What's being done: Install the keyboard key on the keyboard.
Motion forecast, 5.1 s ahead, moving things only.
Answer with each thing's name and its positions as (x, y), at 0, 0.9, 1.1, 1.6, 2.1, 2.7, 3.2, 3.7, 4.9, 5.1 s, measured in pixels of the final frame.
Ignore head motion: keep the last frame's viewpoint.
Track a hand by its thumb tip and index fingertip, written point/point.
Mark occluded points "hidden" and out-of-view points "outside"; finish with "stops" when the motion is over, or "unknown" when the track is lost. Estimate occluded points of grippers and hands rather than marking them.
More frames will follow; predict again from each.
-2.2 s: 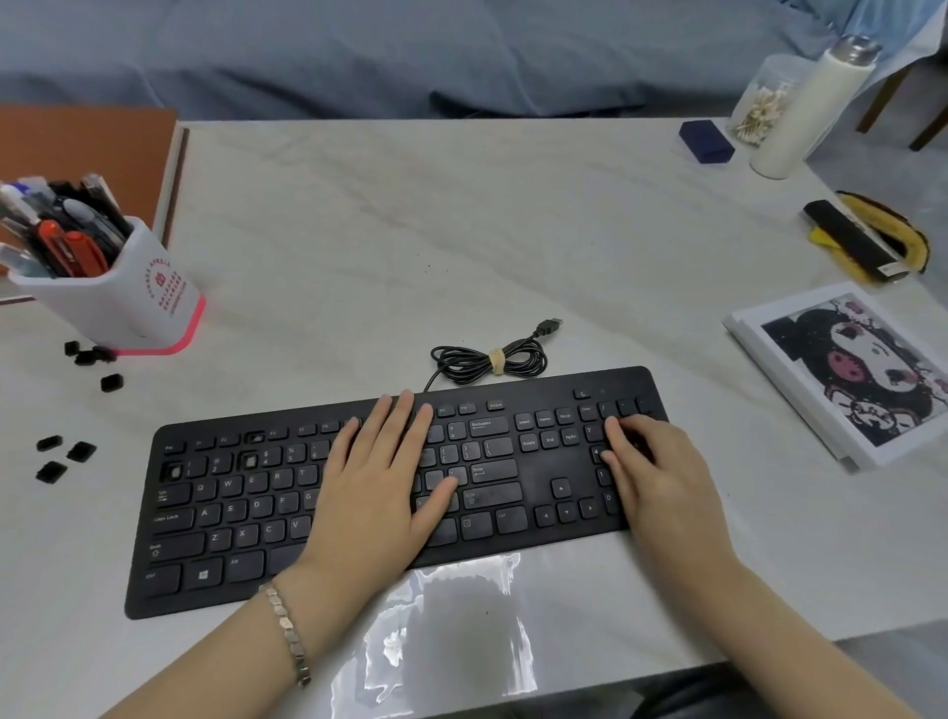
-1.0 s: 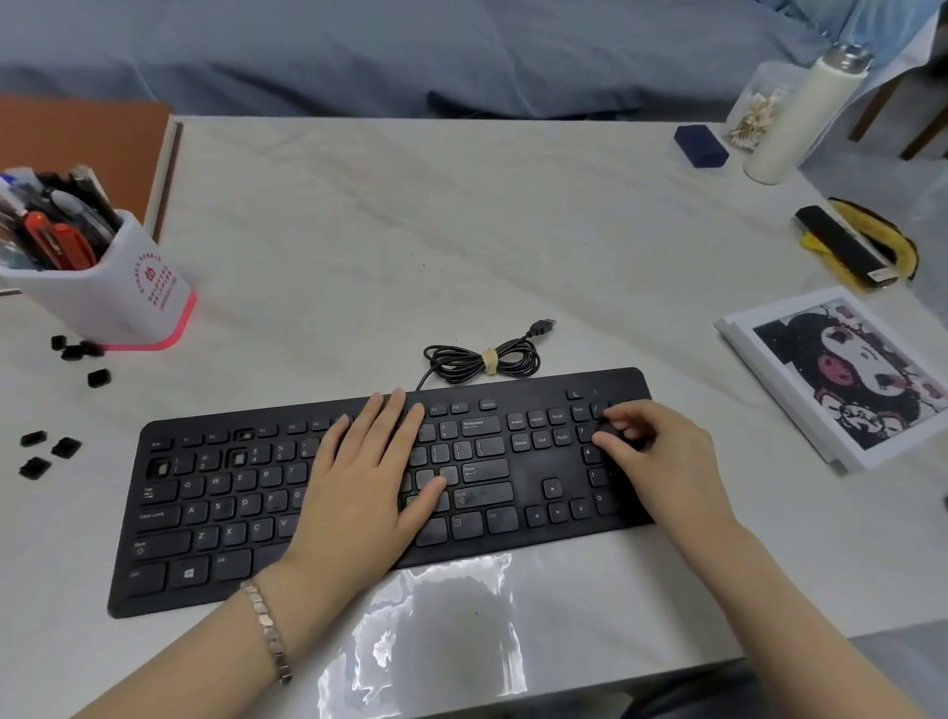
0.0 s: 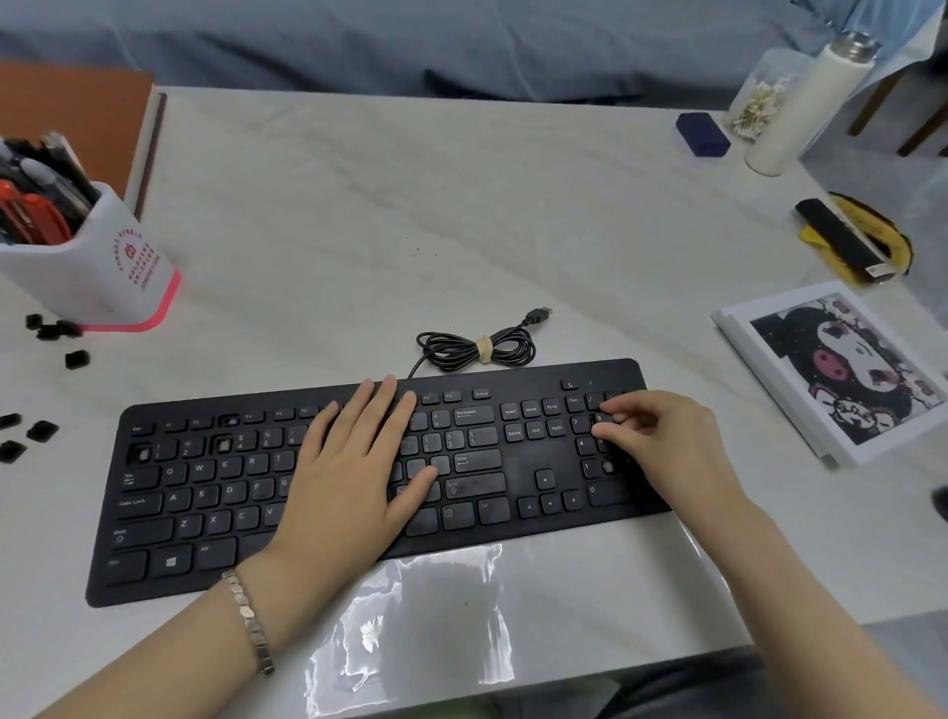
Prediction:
small black function keycap: (9, 421) (9, 421) (9, 421) (9, 421) outside outside (5, 460) (99, 464) (127, 464) (121, 493)
black square keycap: (41, 431) (41, 431) (41, 431) (41, 431) (41, 431) (85, 440) (144, 453) (265, 463) (305, 474) (311, 476)
left hand: (434, 447)/(403, 404) (431, 448)/(403, 403) (433, 446)/(404, 401) (293, 426)/(301, 379) outside/(12, 443) outside (75, 454)/(88, 431) (192, 449)/(189, 450) (239, 463)/(238, 443) (248, 488)/(236, 482)
right hand: (591, 425)/(594, 408) (600, 429)/(604, 420) (599, 445)/(598, 420) (445, 415)/(431, 406) (102, 432)/(90, 430) (18, 440)/(17, 436) (94, 459)/(33, 438) (191, 468)/(144, 451) (242, 471)/(216, 440) (227, 498)/(204, 490)

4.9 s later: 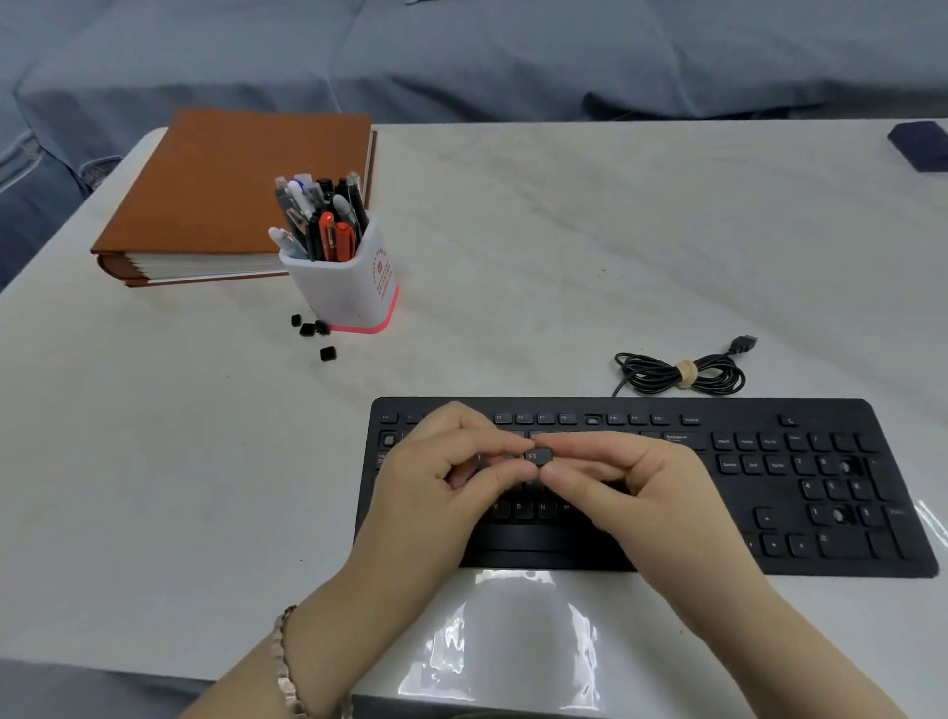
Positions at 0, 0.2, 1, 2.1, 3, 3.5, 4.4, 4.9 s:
small black function keycap: (539, 457) (525, 479) (451, 419) (453, 418) stops
black square keycap: (603, 481) (607, 484) hidden hidden (541, 449) (579, 469) (496, 429) (454, 423)
left hand: (535, 462)/(551, 446) (534, 485)/(536, 479) (425, 391)/(416, 394) (463, 403)/(421, 404) (351, 411)/(377, 382) (444, 425)/(476, 434) (346, 435)/(367, 428) (378, 437)/(378, 426)
right hand: (534, 470)/(524, 440) (514, 491)/(512, 482) (450, 409)/(448, 401) (476, 415)/(469, 376) (525, 468)/(520, 426) (560, 474)/(563, 466) (478, 441)/(475, 417) (443, 423)/(441, 400)

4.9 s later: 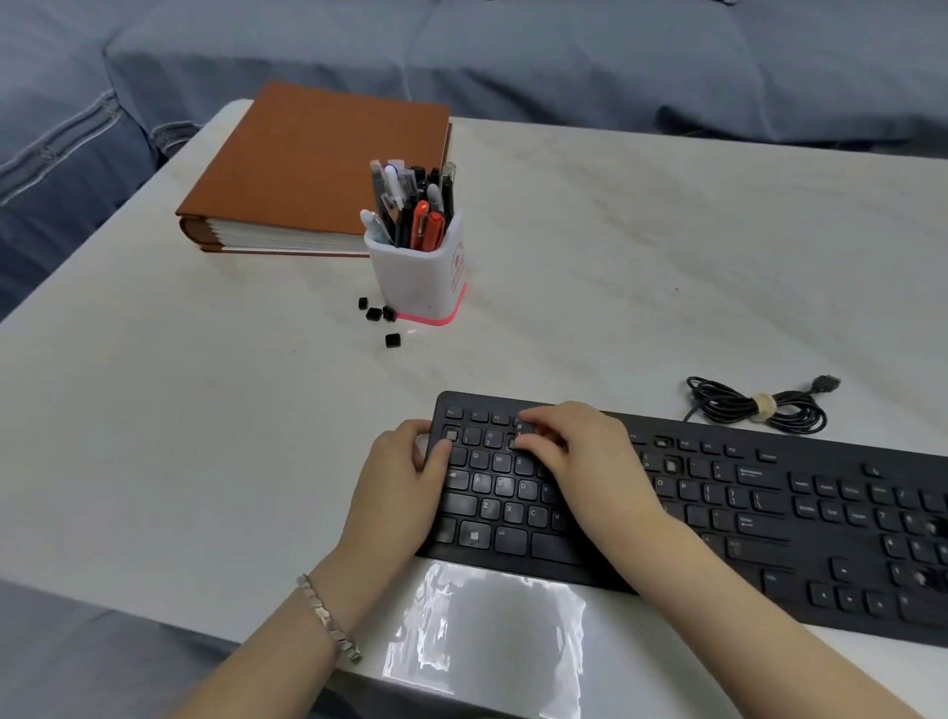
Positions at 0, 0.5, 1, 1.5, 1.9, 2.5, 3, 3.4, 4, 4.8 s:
black square keycap: hidden hidden (392, 422) (451, 431) (616, 489) (882, 539) (947, 529) (933, 523) (941, 533) (943, 526)
left hand: (440, 431)/(439, 420) (438, 433)/(441, 417) (409, 426)/(421, 394) (469, 444)/(472, 422) (614, 498)/(655, 468) (757, 524)/(750, 460) (713, 503)/(668, 452) stops
right hand: (513, 426)/(510, 402) (507, 432)/(512, 422) (513, 458)/(517, 431) (540, 476)/(521, 455) (618, 499)/(619, 475) (856, 545)/(881, 528) (928, 531)/(928, 507) (921, 522)/(925, 501) (936, 565)/(933, 530) outside/(931, 518)

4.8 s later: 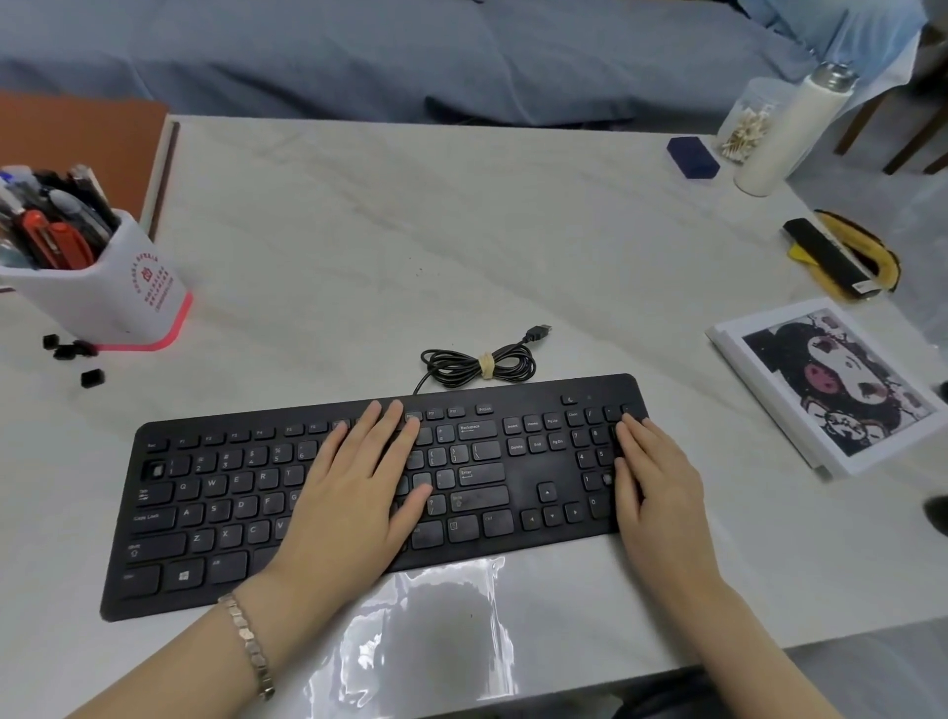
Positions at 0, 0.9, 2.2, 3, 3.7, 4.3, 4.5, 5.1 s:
small black function keycap: (50, 341) (50, 341) (32, 415) (173, 448) hidden hidden hidden (258, 500)
black square keycap: (64, 351) (64, 351) hidden (257, 449) (329, 490) (375, 486) (417, 435) (408, 436)
black square keycap: (92, 378) (92, 378) hidden hidden (387, 498) hidden hidden hidden
left hand: (428, 462)/(407, 428) (431, 466)/(412, 433) (9, 411)/(28, 416) (169, 448)/(177, 449) (326, 488)/(328, 501) (353, 495)/(361, 514) (309, 482)/(318, 485) (267, 514)/(259, 488)
right hand: (624, 456)/(618, 426) (618, 450)/(611, 437) (108, 388)/(102, 383) (246, 466)/(225, 428) (322, 513)/(314, 480) (363, 501)/(355, 477) (405, 447)/(404, 428) (399, 434)/(394, 414)

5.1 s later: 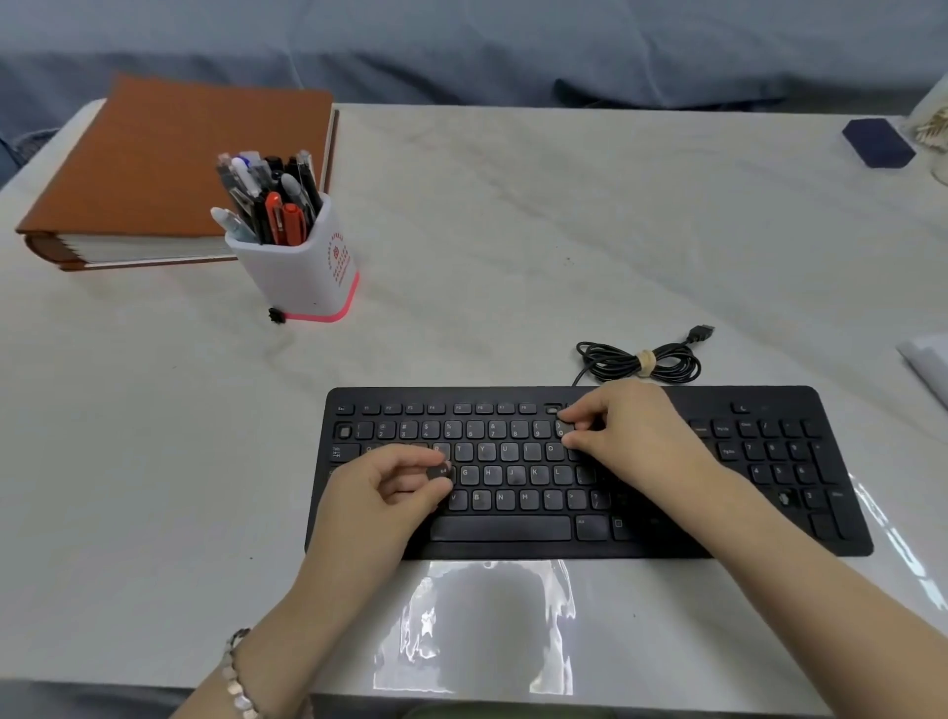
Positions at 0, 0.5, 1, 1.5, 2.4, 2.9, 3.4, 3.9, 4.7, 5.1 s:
small black function keycap: (440, 471) (451, 469) (429, 456) (466, 438) (488, 433) (553, 401) stops
left hand: (447, 485)/(449, 460) (461, 482)/(461, 459) (436, 465)/(436, 457) (465, 441)/(477, 428) (490, 439)/(500, 425) (551, 399)/(564, 395) (545, 405)/(554, 401) (548, 411)/(552, 409) (544, 407)/(549, 407) (541, 408)/(550, 403)
right hand: (558, 424)/(551, 403) (569, 444)/(563, 426) (568, 449)/(566, 427) (645, 388)/(634, 366) (642, 393)/(632, 375) stops

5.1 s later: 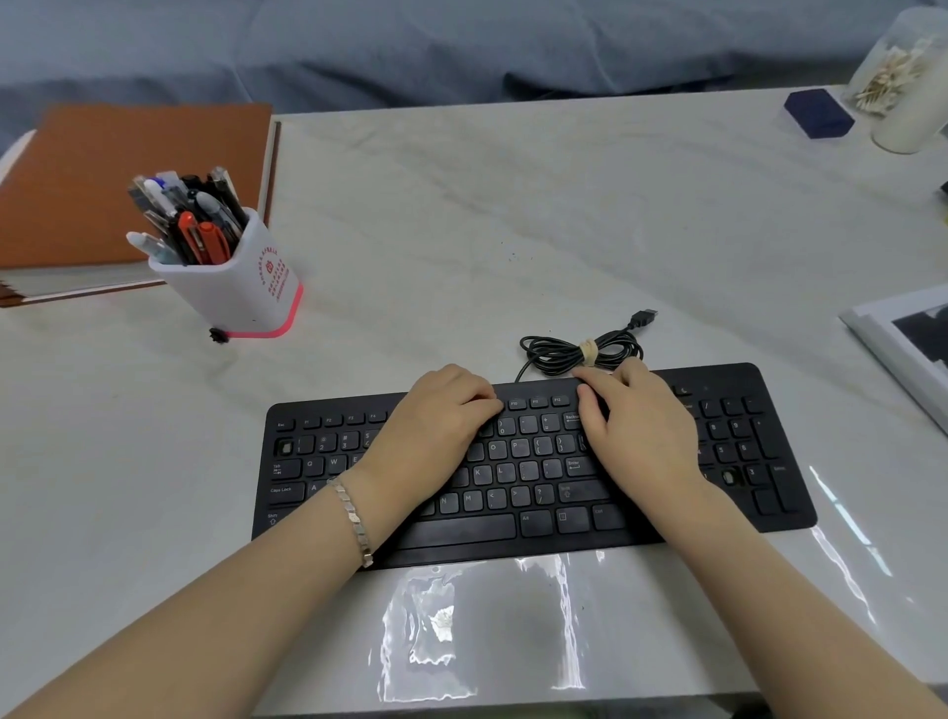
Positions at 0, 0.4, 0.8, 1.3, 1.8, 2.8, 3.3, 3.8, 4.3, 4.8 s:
black square keycap: hidden hidden hidden (593, 445) (604, 456) (324, 438) (292, 443) (285, 445) stops
left hand: (482, 407)/(495, 401) (481, 419)/(499, 407) (492, 414)/(483, 426) (464, 444)/(471, 407) (457, 453)/(465, 414) (271, 462)/(272, 433) (271, 460)/(253, 435) (272, 460)/(254, 433) (262, 458)/(268, 431) (259, 456)/(264, 432)
right hand: (584, 386)/(578, 370) (584, 388)/(579, 371) (586, 384)/(576, 367) (585, 458)/(579, 424) (585, 481)/(583, 431) (317, 454)/(310, 425) (283, 453)/(276, 429) (272, 451)/(269, 427) (273, 450)/(272, 421) (284, 446)/(278, 429)

